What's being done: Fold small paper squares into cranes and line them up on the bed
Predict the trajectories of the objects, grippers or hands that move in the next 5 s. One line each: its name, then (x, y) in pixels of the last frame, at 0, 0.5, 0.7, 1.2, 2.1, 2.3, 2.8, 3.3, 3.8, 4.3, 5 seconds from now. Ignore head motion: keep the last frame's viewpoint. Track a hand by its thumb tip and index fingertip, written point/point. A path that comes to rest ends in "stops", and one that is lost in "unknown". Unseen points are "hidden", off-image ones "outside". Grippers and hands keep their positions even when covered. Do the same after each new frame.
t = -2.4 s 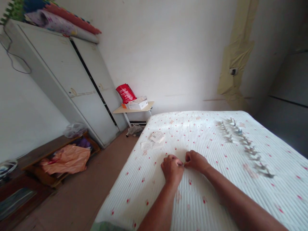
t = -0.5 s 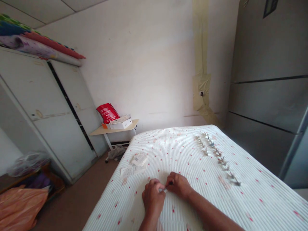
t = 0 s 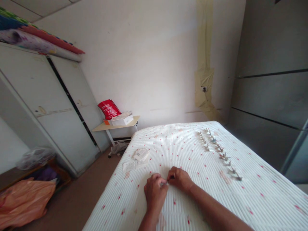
small white folded origami paper: (165, 184) (166, 182) (167, 183) (167, 183) (167, 182) (167, 182) (167, 183) (167, 181) (164, 181) (162, 178) (163, 178)
left hand: (163, 187)/(166, 184) (165, 186)/(166, 183) (165, 186)/(166, 183) (165, 186)/(166, 182) (165, 185)/(168, 184) (165, 186)/(168, 184) (163, 187)/(167, 182) (163, 187)/(167, 179) (163, 182)/(161, 172) stops

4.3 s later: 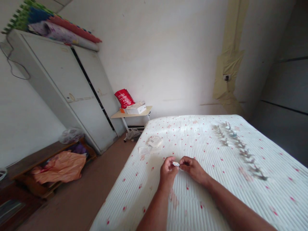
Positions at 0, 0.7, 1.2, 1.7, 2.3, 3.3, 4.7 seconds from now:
left hand: (178, 168)/(175, 160) (177, 168)/(175, 160) (177, 169)/(176, 160) (177, 169)/(176, 159) (178, 168)/(176, 159) (178, 169)/(176, 160) (177, 169)/(177, 167)

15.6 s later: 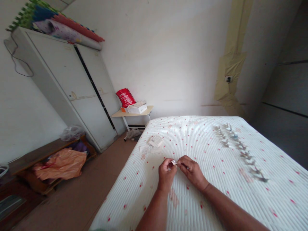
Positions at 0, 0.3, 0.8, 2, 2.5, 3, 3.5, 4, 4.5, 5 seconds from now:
small white folded origami paper: (174, 162) (175, 163) (175, 163) (176, 163) (175, 162) (178, 165) (178, 166) (181, 169) stops
left hand: (175, 166)/(175, 164) (176, 167)/(176, 166) (177, 167)/(176, 166) (178, 164)/(177, 166) (176, 163)/(175, 164) (178, 164)/(176, 168) (177, 165)/(177, 168) (178, 169)/(179, 172) (176, 168)/(177, 170) (176, 169)/(179, 168)
right hand: (179, 164)/(177, 167) (179, 164)/(178, 167) (180, 165)/(180, 165) (180, 164)/(180, 168) (178, 164)/(180, 167) (179, 165)/(183, 170) (180, 165)/(182, 170) (183, 168)/(184, 173) (186, 168)/(184, 171) (190, 168)/(188, 167)

